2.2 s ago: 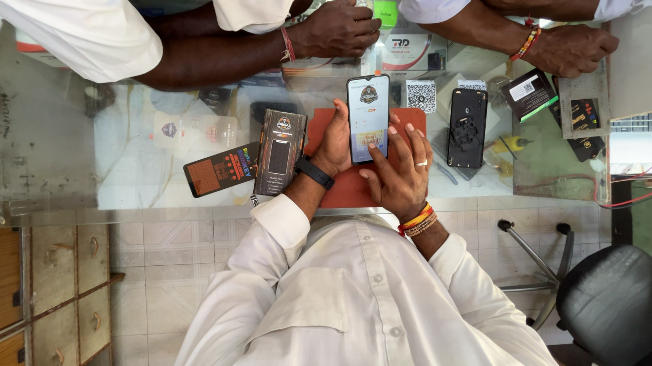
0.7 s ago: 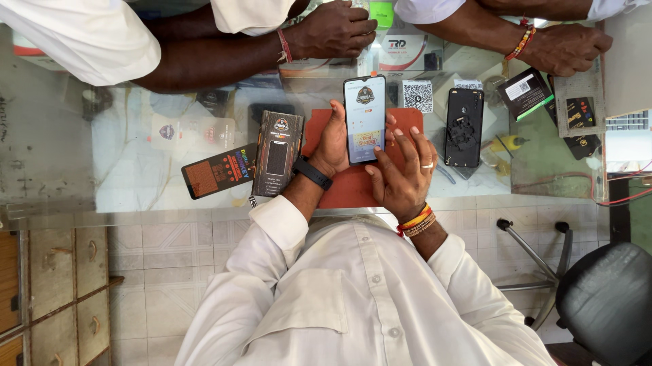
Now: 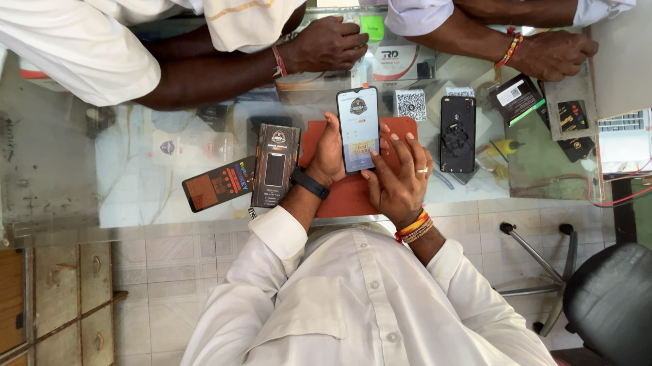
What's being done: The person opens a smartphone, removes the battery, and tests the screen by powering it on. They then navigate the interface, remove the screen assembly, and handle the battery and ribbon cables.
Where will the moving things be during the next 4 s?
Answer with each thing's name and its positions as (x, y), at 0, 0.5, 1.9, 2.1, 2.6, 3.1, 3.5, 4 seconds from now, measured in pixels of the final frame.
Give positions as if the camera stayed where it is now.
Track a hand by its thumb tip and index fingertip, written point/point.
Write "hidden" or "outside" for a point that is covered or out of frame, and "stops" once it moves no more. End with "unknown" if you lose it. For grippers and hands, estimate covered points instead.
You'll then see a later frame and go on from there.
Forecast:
right hand: (359, 163)/(370, 147) (360, 165)/(371, 148) (376, 165)/(368, 145) (378, 169)/(368, 149) (373, 184)/(363, 168) (366, 184)/(351, 168) (372, 181)/(362, 166) (367, 185)/(354, 170)

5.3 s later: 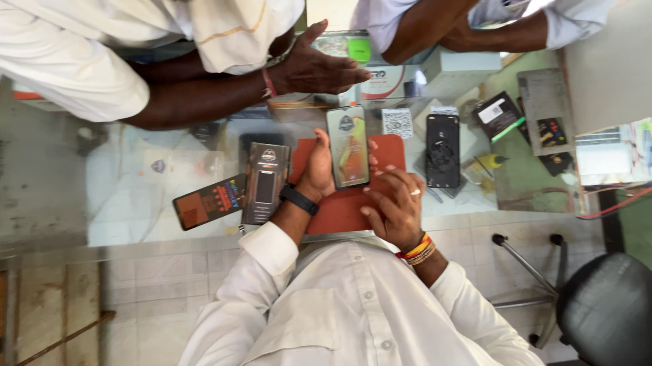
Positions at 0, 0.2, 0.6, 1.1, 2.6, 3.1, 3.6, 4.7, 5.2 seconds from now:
smartphone body with exposed circuit board: (348, 146) (346, 146) (345, 147) (344, 141) (344, 146) (338, 151) (336, 157) (335, 166) (339, 169)
phone screen assembly with ribbon cable: (348, 146) (346, 146) (345, 147) (344, 141) (344, 146) (338, 151) (336, 157) (335, 166) (339, 169)
left hand: (313, 126)/(367, 127) (310, 124)/(366, 130) (306, 126)/(361, 129) (297, 118)/(358, 118) (304, 129)/(359, 128) (292, 140)/(353, 131) (295, 142)/(350, 136) (291, 156)/(347, 144) (294, 157)/(353, 147)
right hand: (362, 208)/(367, 192) (368, 223)/(381, 179) (371, 277)/(353, 195) (367, 222)/(388, 163) outside (422, 194)/(432, 191) (370, 200)/(377, 203) (371, 202)/(374, 189) (377, 186)/(367, 177)

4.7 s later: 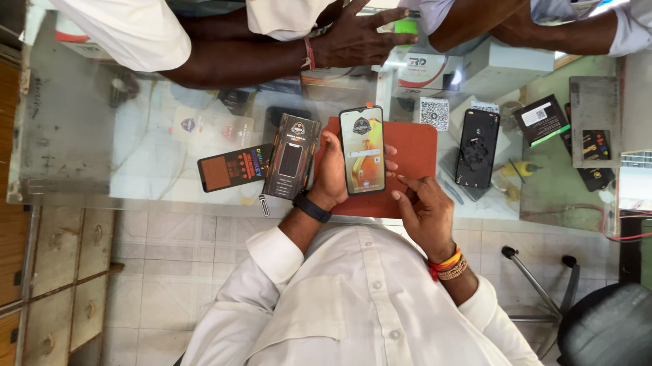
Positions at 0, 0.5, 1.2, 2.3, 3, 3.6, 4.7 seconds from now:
smartphone body with exposed circuit board: (363, 149) (367, 152) (376, 157) (387, 147) (369, 160) (376, 168) (381, 176)
white phone battery with yellow edges: hidden hidden hidden hidden (370, 172) (372, 180) (377, 188)
phone screen assembly with ribbon cable: (363, 149) (367, 152) (376, 157) (387, 147) hidden hidden hidden
left hand: (320, 132)/(379, 129) (323, 134)/(385, 133) (338, 137)/(391, 135) (374, 159)/(376, 138) (347, 144)/(396, 142) (353, 146)/(403, 152) (363, 159)/(403, 166)
right hand: (395, 191)/(400, 178) (404, 175)/(395, 165) (408, 165)/(388, 153) (415, 159)/(398, 155) (406, 170)/(409, 161) (413, 168)/(421, 154) (414, 161)/(423, 147)

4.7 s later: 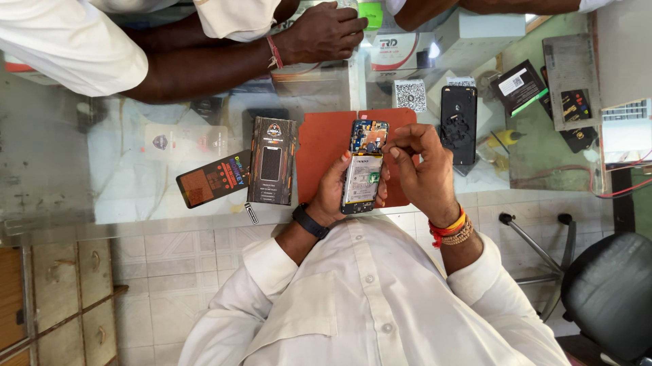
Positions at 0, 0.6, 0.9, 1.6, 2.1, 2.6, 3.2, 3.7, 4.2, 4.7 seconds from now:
smartphone body with exposed circuit board: (365, 167) (366, 172) (364, 172) (366, 171) (354, 157) (354, 156) (346, 139) (346, 152) (342, 154) (332, 153)
white phone battery with yellow edges: (363, 179) (364, 184) (362, 184) (363, 183) (354, 170) (355, 169) (360, 166) (518, 150) (500, 151) (501, 153)
left hand: (344, 152)/(385, 153) (347, 154)/(383, 163) (346, 154)/(382, 167) (348, 153)/(384, 165) (336, 140)/(368, 130) (339, 142)/(366, 141) (333, 144)/(354, 131) (320, 135)/(370, 126) (320, 138)/(367, 128) (312, 139)/(356, 131)
right hand: (395, 148)/(401, 133) (395, 153)/(397, 142) (389, 161)/(395, 148) (393, 153)/(396, 147) (364, 174)/(373, 164) (370, 164)/(376, 165) (363, 179)/(384, 149) (527, 162)/(531, 152) (508, 145)/(514, 142) (490, 173)/(495, 142)

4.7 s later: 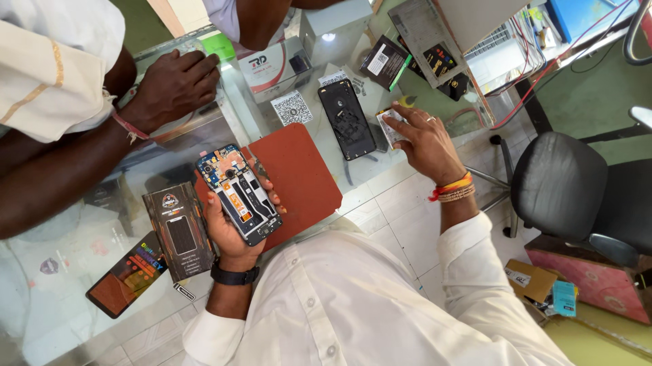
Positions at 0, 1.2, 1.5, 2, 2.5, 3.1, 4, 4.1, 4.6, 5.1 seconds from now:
smartphone body with exposed circuit board: (239, 194) (272, 172) (256, 181) (252, 189) (252, 189) (252, 189) (252, 189) (252, 189) (252, 189) (260, 182)
white phone battery with yellow edges: (393, 126) (333, 149) (310, 174) (298, 178) (304, 175) (301, 178) (330, 184) (329, 187) (327, 188) (420, 126)
phone screen assembly with ribbon cable: hidden (272, 172) (256, 181) (252, 189) (252, 189) (252, 189) (252, 189) (252, 189) (252, 189) (260, 182)
left hand: (206, 194)/(252, 164) (285, 189)/(251, 158) (296, 182)/(267, 159) (296, 176)/(291, 177) (293, 184)/(287, 185) (292, 190)/(291, 187) (318, 196)/(316, 201) (315, 196)/(313, 201) (325, 200)/(323, 194) (257, 202)/(238, 189)
right hand: (393, 147)/(384, 119) (346, 146)/(339, 136) (314, 155)/(313, 159) (304, 170)/(308, 174) (306, 180)/(307, 171) (306, 191)/(302, 187) (318, 198)/(324, 181) (317, 193)/(320, 183) (322, 197)/(321, 188) (414, 129)/(421, 123)

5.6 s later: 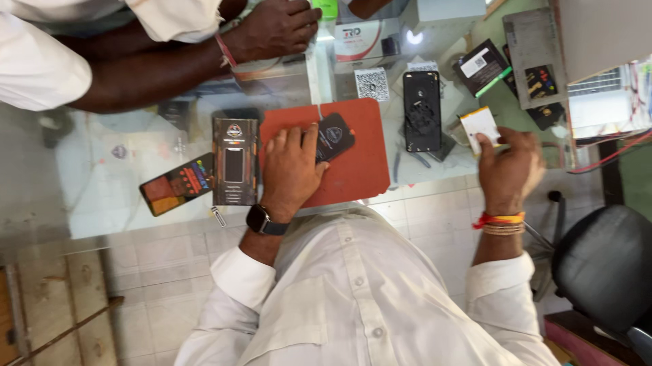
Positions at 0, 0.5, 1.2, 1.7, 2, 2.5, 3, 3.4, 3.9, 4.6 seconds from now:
smartphone body with exposed circuit board: (328, 140) (322, 149) (329, 167) (327, 175) (332, 182) (336, 173) (317, 148) (314, 146) (314, 150) (369, 101)
phone screen assembly with ribbon cable: (328, 140) hidden hidden hidden hidden hidden hidden hidden hidden (296, 153)
left hand: (328, 167)/(313, 124) (318, 155)/(324, 130) (309, 175)/(330, 155) (311, 181)/(330, 159) (316, 184)/(337, 159) (318, 179)/(343, 153) (306, 168)/(320, 124) (308, 169)/(314, 123) (306, 175)/(319, 131) (282, 168)/(303, 125)
right hand: (478, 137)/(498, 131) (394, 166)/(403, 158) (338, 160)/(339, 159) (341, 169)/(341, 169) (349, 166)/(349, 168) (361, 173)/(353, 168) (322, 201)/(328, 172) (319, 190)/(330, 166) (323, 190)/(341, 157) (360, 155)/(407, 112)

